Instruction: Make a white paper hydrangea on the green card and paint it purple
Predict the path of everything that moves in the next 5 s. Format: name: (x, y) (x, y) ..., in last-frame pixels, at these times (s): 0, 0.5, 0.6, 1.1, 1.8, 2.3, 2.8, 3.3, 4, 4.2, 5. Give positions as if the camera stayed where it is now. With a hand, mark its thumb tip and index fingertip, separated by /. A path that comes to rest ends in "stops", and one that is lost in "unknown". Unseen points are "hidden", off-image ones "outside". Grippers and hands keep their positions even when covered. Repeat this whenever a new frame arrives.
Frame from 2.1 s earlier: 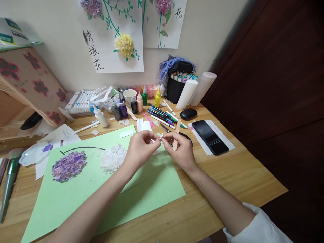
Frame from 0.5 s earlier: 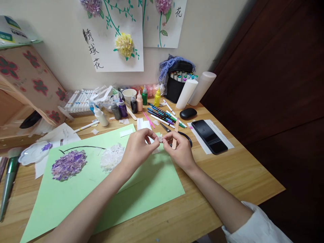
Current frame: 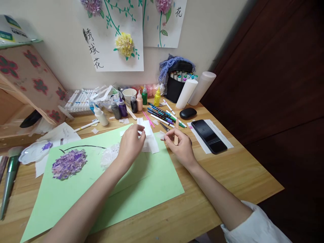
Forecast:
wooden craft stick: (176, 132) (148, 152) (144, 147) (135, 163) (144, 160) (141, 165) (136, 166) (120, 161) (153, 139) (154, 138) (137, 158)
small white paper petal: (144, 131) (133, 153) (118, 162) (126, 180) (124, 163) (123, 163) hidden hidden hidden hidden hidden
small white paper petal: (162, 137) hidden hidden hidden hidden hidden hidden hidden (151, 153) (150, 146) (125, 165)
left hand: (145, 131)/(146, 131) (132, 151)/(132, 154) (120, 160)/(120, 162) (123, 180)/(127, 181) (122, 164)/(124, 165) (122, 162)/(123, 163) (99, 160)/(104, 170) (100, 161)/(103, 172) (102, 161)/(106, 172) (103, 161)/(107, 172) (123, 167)/(123, 169)
right hand: (165, 137)/(166, 138) (147, 152)/(144, 154) (151, 152)/(139, 155) (143, 152)/(139, 169) (150, 148)/(144, 167) (143, 158)/(141, 173) (138, 160)/(140, 175) (116, 144)/(126, 164) (150, 140)/(148, 144) (149, 143)/(150, 143) (125, 167)/(135, 165)

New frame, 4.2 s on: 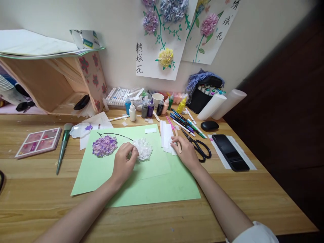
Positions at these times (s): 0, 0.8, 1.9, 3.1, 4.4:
wooden craft stick: (178, 140) (163, 153) (163, 153) (165, 152) (160, 158)
small white paper petal: (173, 146) (153, 156) (152, 154) (155, 156) (147, 158)
left hand: (135, 148)/(136, 157) (151, 157)/(150, 159) (151, 154)/(153, 157) (152, 159)/(153, 160) (143, 160)/(146, 161)
right hand: (172, 143)/(172, 143) (155, 157)/(162, 157) (157, 160)/(159, 162) (157, 158)/(162, 159) (167, 150)/(159, 160)

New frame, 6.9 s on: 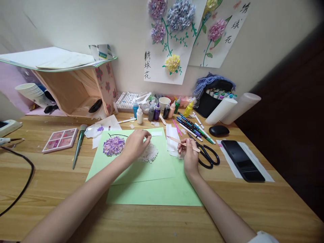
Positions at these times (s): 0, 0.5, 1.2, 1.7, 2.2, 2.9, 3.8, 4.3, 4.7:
wooden craft stick: (184, 144) (181, 135) (185, 149) stops
black scissors: (205, 151) (205, 151) (203, 139) (182, 152) (182, 153) (181, 152) (196, 141) (206, 140) (206, 140)
short white paper strip: (156, 134) (156, 132) (173, 119) (175, 117) (175, 128) (173, 129) (183, 134) (191, 137) (190, 138)
left hand: (150, 137)/(150, 139) (158, 133)/(156, 131) (173, 121)/(168, 126) (174, 120)/(171, 123) (178, 128)/(174, 132) (176, 129)/(172, 133) (188, 135)/(181, 136) (190, 138)/(187, 140) (190, 138)/(190, 140)
right hand: (188, 138)/(183, 143) (185, 142)/(178, 141) (201, 143)/(207, 139) (190, 150)/(173, 153) (186, 154)/(174, 155) (177, 154)/(177, 157) (194, 137)/(191, 137) (194, 136)/(194, 139) (192, 139)/(190, 138)

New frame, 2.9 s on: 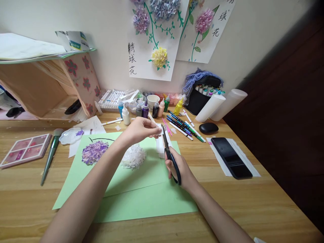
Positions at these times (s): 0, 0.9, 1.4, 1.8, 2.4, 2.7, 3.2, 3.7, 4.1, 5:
black scissors: (170, 155) (186, 142) (195, 141) stops
short white paper strip: (160, 131) (171, 136) (180, 139) (179, 140) (178, 142) (179, 142) stops
left hand: (164, 131)/(159, 135) (176, 137)/(169, 138) (178, 140)/(176, 142) (178, 140)/(178, 142) (177, 142)/(176, 145) (178, 143)/(177, 146) (179, 143)/(179, 145) (178, 143)/(177, 146) (180, 144)/(178, 146) (179, 141)/(179, 144)
right hand: (164, 159)/(166, 161) (183, 138)/(180, 138) (183, 138)/(183, 140) (181, 141)/(178, 140) (179, 142)/(179, 142) (179, 144)/(179, 143) (181, 143)/(181, 143) (180, 143)/(181, 143) (180, 144)/(181, 144) (183, 140)/(185, 136)

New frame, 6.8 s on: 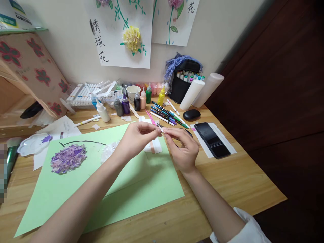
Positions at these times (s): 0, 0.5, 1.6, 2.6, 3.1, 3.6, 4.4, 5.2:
wooden craft stick: (152, 146) (152, 146) (152, 146) (152, 146) (147, 137) (147, 138) (141, 159) (142, 154)
short white paper strip: (163, 130) (161, 131) (154, 136) (154, 132) (131, 135) (123, 158) (124, 163) (125, 159)
small white paper square: hidden hidden (162, 131) (166, 128) (157, 139) hidden hidden hidden
left hand: (165, 131)/(163, 135) (163, 131)/(161, 135) (153, 137)/(155, 138) (152, 132)/(152, 136) (129, 134)/(128, 138) (120, 169)/(122, 171) (122, 172)/(123, 175) (121, 163)/(121, 166)
right hand: (167, 135)/(162, 130) (166, 135)/(161, 131) (166, 129)/(166, 132) (169, 128)/(170, 132) (152, 142)/(155, 139) (156, 139)/(155, 141) (148, 156)/(147, 157) (150, 151)/(150, 153)

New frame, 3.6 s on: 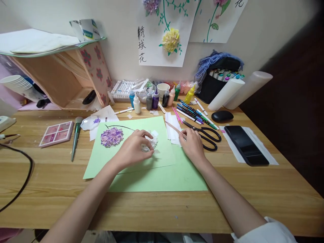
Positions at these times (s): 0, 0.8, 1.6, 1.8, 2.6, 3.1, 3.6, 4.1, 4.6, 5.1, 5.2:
wooden craft stick: (175, 130) (171, 144) (173, 140) (173, 145) (171, 143) (165, 146) (176, 137) (176, 123) (166, 131) (165, 124) (164, 124)
left hand: (151, 150)/(153, 153) (152, 153)/(152, 157) (150, 147)/(150, 150) (149, 146)/(150, 150) (136, 134)/(137, 136) (137, 136)/(137, 139) (135, 135)/(136, 138) (140, 137)/(141, 141) (141, 137)/(142, 142) (174, 139)/(175, 142) (175, 136)/(176, 141)
right hand: (181, 133)/(180, 135) (175, 144)/(174, 146) (178, 141)/(178, 142) (179, 143)/(179, 146) (176, 143)/(176, 145) (169, 145)/(175, 151) (180, 135)/(180, 136) (182, 131)/(179, 127) (190, 133)/(188, 136) (190, 134)/(189, 137) (190, 134)/(190, 137)

